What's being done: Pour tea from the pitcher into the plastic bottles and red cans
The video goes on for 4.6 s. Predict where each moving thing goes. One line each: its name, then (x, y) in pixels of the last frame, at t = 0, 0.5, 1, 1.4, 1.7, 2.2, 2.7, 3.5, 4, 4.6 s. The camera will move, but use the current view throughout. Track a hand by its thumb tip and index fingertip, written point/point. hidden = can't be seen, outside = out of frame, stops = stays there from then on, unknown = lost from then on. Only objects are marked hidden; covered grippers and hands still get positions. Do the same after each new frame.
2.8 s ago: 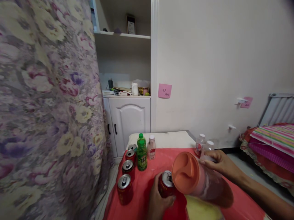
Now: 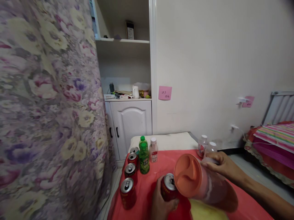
clear pitcher with orange lid: (204, 184) (205, 184) (205, 184) (205, 184) (205, 184) (204, 184) (203, 186) (201, 178) stops
right hand: (200, 161)/(214, 168) (200, 161)/(215, 167) (199, 161)/(215, 167) (199, 161)/(215, 167) (199, 162)/(216, 168) (201, 161)/(216, 168) (205, 162)/(220, 169) (222, 168)/(228, 181) (223, 170)/(227, 182) (225, 173)/(221, 173)

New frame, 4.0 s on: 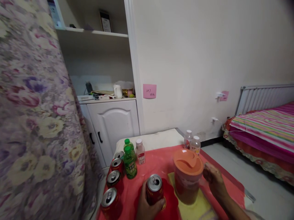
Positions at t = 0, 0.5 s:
right hand: (205, 164)/(209, 175) (207, 166)/(204, 167)

